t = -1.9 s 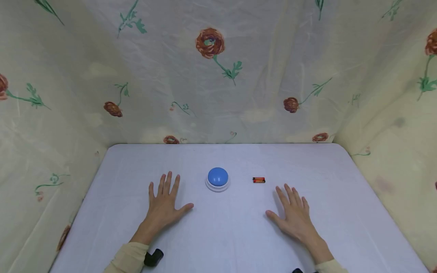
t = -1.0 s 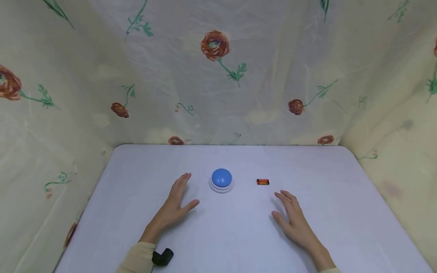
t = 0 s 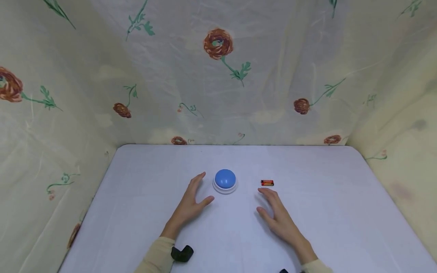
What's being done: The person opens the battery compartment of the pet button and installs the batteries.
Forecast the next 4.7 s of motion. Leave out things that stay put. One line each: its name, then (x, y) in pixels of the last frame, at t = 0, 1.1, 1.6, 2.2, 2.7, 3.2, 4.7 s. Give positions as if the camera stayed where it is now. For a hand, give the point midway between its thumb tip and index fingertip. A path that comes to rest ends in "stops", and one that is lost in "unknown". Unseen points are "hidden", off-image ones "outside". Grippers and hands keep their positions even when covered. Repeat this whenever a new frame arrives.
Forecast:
left hand: (218, 182) (225, 180) (227, 180) (227, 181) (227, 182) (227, 182) (229, 185)
right hand: (264, 195) (250, 189) (243, 184) stops

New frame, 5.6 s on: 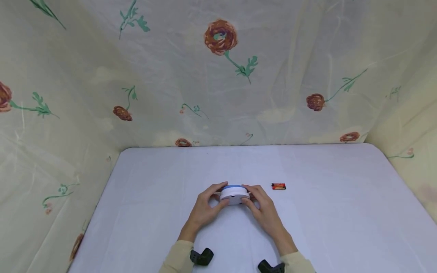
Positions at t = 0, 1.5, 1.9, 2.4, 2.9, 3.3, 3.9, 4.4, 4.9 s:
right hand: (249, 190) (247, 193) (246, 195) (248, 193) (248, 192) (246, 194) (243, 194) stops

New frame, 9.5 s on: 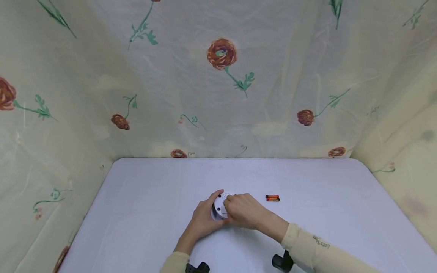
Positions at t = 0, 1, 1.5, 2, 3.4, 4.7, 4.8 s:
white battery cover: (226, 210) (225, 209) (226, 209) (228, 212) (235, 237) (242, 245) (242, 245)
right hand: (238, 207) (238, 206) (240, 205) (243, 211) (249, 232) (256, 222) (263, 210)

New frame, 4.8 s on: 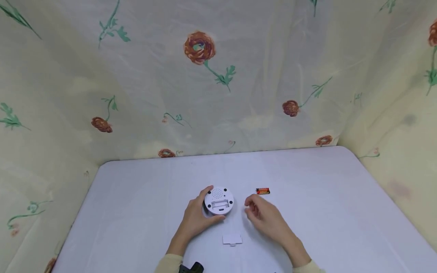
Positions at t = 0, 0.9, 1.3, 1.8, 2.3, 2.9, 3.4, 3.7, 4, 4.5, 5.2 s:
orange and black battery: (264, 193) (263, 194) (261, 196) (259, 198) (259, 196) (253, 193) (243, 194) (240, 196) (238, 198) (235, 200) (232, 203)
right hand: (252, 204) (270, 190) (269, 192) (267, 194) (266, 192) (261, 188) (252, 190) (249, 191) (247, 192) (244, 193) (241, 197)

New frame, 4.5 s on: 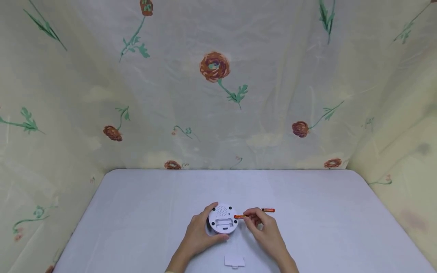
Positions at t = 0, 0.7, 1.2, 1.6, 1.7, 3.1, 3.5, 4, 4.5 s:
orange and black battery: (240, 217) (237, 221) (236, 222) (234, 223) (233, 223) (228, 222) stops
right hand: (250, 211) (246, 214) (246, 215) (244, 215) stops

